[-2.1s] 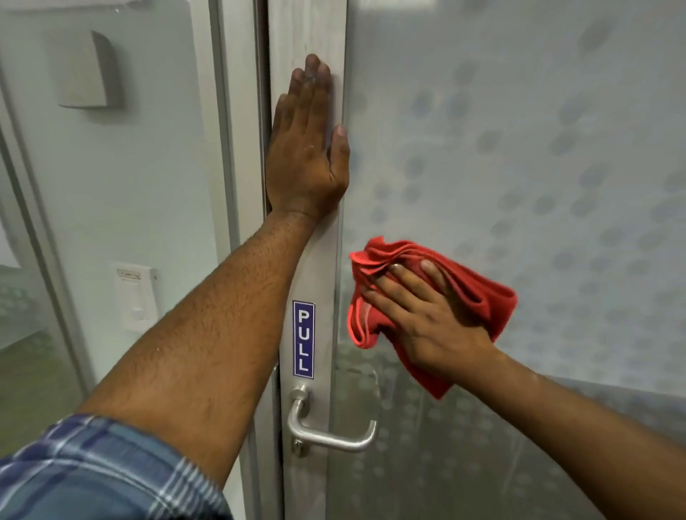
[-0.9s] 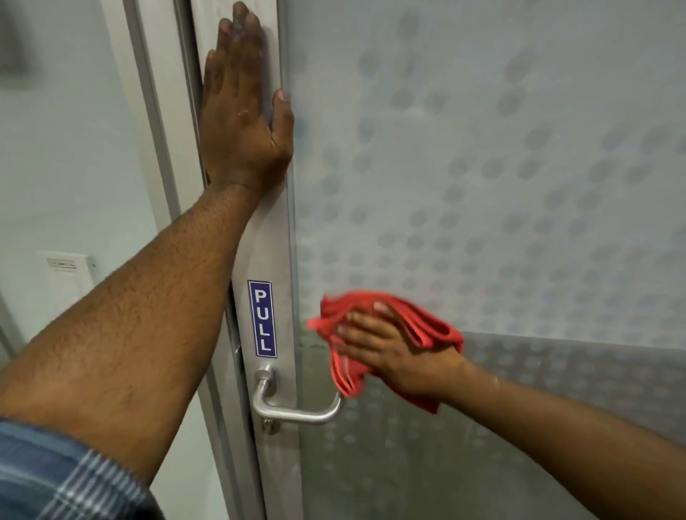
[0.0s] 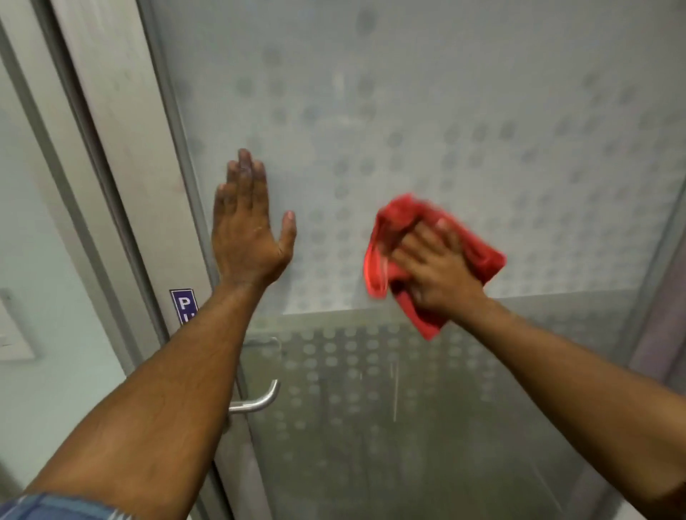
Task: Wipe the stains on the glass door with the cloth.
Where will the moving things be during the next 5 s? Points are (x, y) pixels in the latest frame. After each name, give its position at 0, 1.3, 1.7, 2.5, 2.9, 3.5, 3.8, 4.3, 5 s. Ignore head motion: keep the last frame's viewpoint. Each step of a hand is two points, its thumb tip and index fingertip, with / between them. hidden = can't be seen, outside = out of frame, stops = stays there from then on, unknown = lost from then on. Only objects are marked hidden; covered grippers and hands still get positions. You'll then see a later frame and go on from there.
red cloth: (429, 261) (610, 243) (597, 324) (388, 387) (515, 296) (598, 230) (592, 282) (624, 138) (641, 174)
left hand: (290, 208)/(254, 159) (455, 214)/(454, 169) (454, 215)/(456, 169) (371, 231)/(367, 185) (384, 221)/(378, 175) (437, 204)/(440, 152) (441, 203)/(442, 149) (522, 176)/(502, 142) (579, 167)/(582, 151)
right hand: (402, 259)/(392, 228) (575, 238)/(607, 199) (572, 329)/(607, 295) (383, 417)/(357, 396) (486, 309)/(476, 266) (560, 231)/(583, 187) (563, 274)/(576, 230) (576, 124)/(654, 77) outside

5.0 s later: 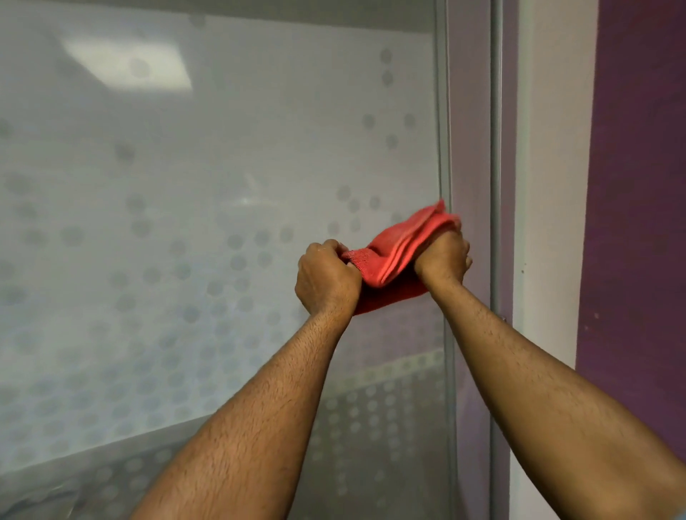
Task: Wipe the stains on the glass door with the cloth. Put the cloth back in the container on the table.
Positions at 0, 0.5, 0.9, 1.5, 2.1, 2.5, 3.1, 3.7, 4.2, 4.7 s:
red cloth: (394, 261) (404, 323) (405, 503) outside hidden hidden hidden hidden hidden hidden
left hand: (342, 261)/(344, 247) (349, 309)/(349, 318) (341, 489)/(337, 506) outside unknown
right hand: (425, 240)/(436, 231) (434, 300)/(430, 294) (429, 470)/(436, 485) outside unknown

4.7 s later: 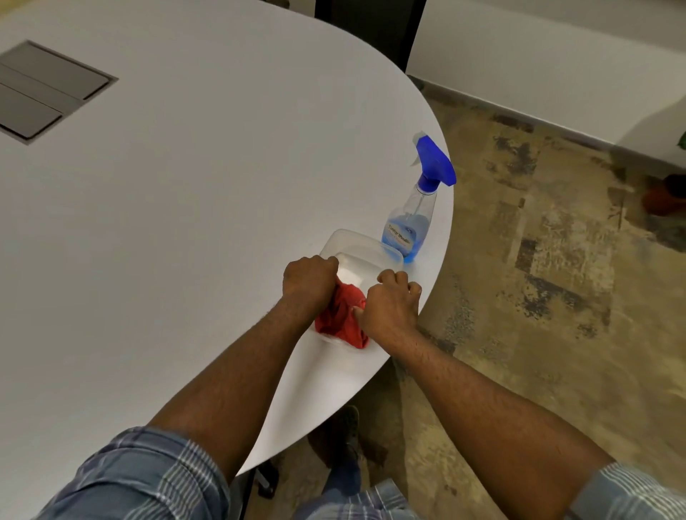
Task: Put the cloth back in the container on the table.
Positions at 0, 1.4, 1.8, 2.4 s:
red cloth: (343, 314) (344, 299) stops
spray bottle with blue nozzle: (416, 206) (417, 205) (421, 191) (387, 149)
left hand: (322, 277)/(320, 272) (346, 330)/(303, 265) (346, 328)/(306, 262) (347, 327)/(308, 261)
right hand: (350, 302)/(372, 296) (407, 205)/(434, 193) (412, 189)/(434, 177) (380, 150)/(403, 129)

